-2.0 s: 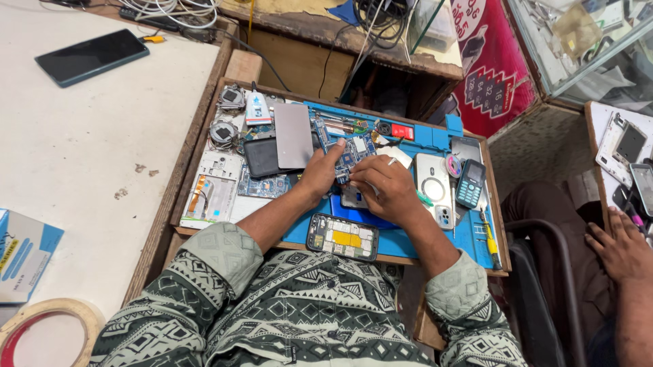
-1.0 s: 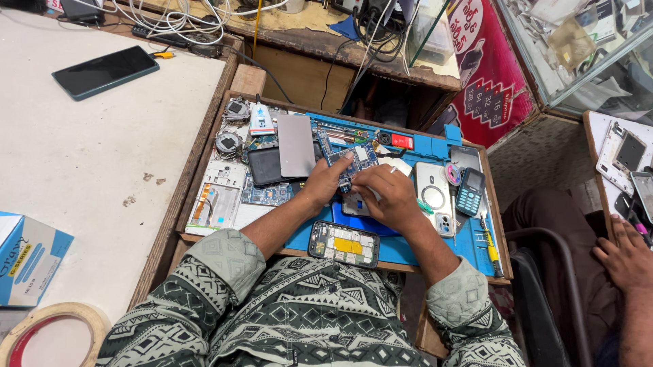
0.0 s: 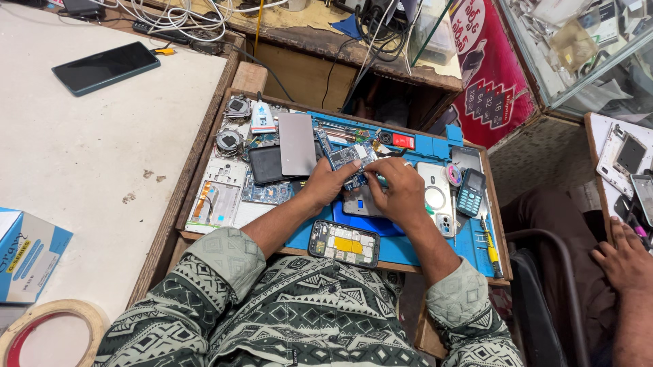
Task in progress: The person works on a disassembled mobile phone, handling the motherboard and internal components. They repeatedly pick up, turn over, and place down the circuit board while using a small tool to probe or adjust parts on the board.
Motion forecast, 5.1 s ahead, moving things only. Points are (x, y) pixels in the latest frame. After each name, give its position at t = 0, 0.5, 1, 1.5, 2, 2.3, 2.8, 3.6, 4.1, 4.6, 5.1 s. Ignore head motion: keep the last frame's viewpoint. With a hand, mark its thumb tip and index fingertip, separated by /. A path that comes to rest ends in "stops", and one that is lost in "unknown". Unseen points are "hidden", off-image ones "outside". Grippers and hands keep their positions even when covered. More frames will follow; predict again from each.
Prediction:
left hand: (359, 162)/(362, 166) (359, 165)/(362, 165) (359, 165)/(363, 164) (358, 167)/(357, 167) (358, 169)/(353, 167) (358, 169)/(362, 170) (357, 168)/(359, 168) (356, 168)/(358, 166) (355, 166)/(355, 164) (354, 167)/(356, 165) (352, 174)/(357, 163)

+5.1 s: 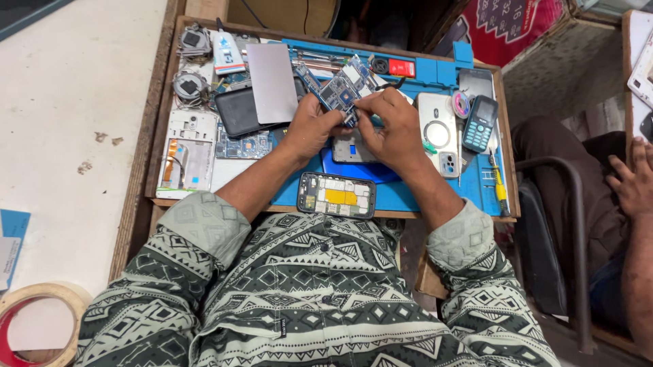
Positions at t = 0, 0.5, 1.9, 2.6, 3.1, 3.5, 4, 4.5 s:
blue phone motherboard: (344, 90) (337, 91) (331, 91) (343, 94) (345, 103) (343, 104) (341, 100) (335, 85)
left hand: (345, 110)/(351, 96) (343, 114)/(350, 104) (332, 117)/(338, 98) (344, 120)/(342, 111) (346, 101)/(351, 105) (343, 103)/(346, 105) (338, 103)/(338, 106) (324, 96)/(321, 91)
right hand: (360, 115)/(358, 103) (358, 111)/(355, 96) (343, 118)/(343, 103) (353, 116)/(354, 104) (370, 105)/(370, 91) (367, 106)/(370, 96) (370, 108)/(370, 85) (307, 138)/(310, 96)

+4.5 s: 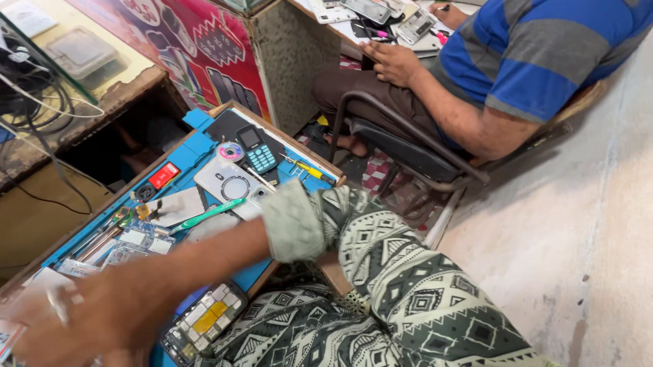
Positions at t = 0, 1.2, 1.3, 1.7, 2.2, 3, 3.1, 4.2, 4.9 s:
blue phone motherboard: (133, 250) (120, 277) (137, 280) (120, 281) (123, 276) (125, 276) stops
left hand: (132, 268)/(130, 264) (131, 278)/(98, 265) (138, 284)/(104, 275) (126, 281)/(101, 276) (132, 270)/(117, 258) (134, 269)/(124, 256) stops
right hand: outside/(41, 354) (139, 260)/(128, 256) (154, 256)/(146, 250) (132, 252)/(125, 250) (137, 269)/(131, 267) (134, 267)/(123, 267) (137, 265)/(124, 265) (140, 270)/(129, 268) (143, 269)/(131, 268)

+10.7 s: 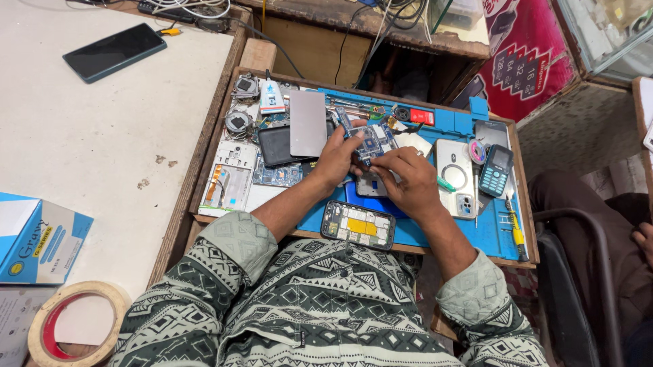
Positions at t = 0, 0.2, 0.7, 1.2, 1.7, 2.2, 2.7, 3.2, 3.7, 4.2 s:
left hand: (360, 134)/(365, 123) (356, 130)/(366, 121) (354, 129)/(367, 121) (359, 130)/(368, 135) (361, 132)/(368, 146) (365, 134)/(368, 143) (372, 148)/(370, 145) stops

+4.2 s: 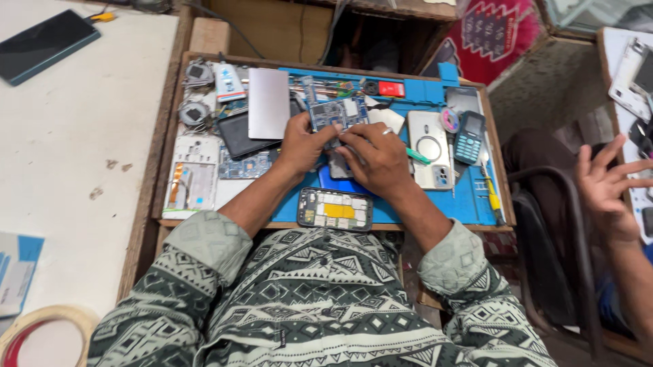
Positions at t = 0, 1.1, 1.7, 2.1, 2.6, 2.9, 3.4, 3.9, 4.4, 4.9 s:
blue phone motherboard: (338, 116) (339, 117) (341, 115) (341, 115) (343, 114) (344, 114) (351, 118) (355, 120) (354, 123) (354, 130)
left hand: (339, 126)/(339, 123) (341, 128)/(338, 125) (341, 125)/(342, 122) (343, 126)/(343, 124) (346, 127)/(344, 125) (347, 129)/(346, 125) (350, 132)/(350, 125) (351, 132)/(351, 123) (351, 132)/(349, 118) (352, 138)/(349, 125)
right hand: (340, 150)/(342, 137) (346, 149)/(349, 133) (343, 150)/(354, 131) (346, 151)/(351, 132) (346, 149)/(354, 137) (348, 148)/(355, 134) (367, 128)/(371, 124) (376, 127)/(379, 124) (377, 126)/(382, 122) (373, 123)/(370, 118)

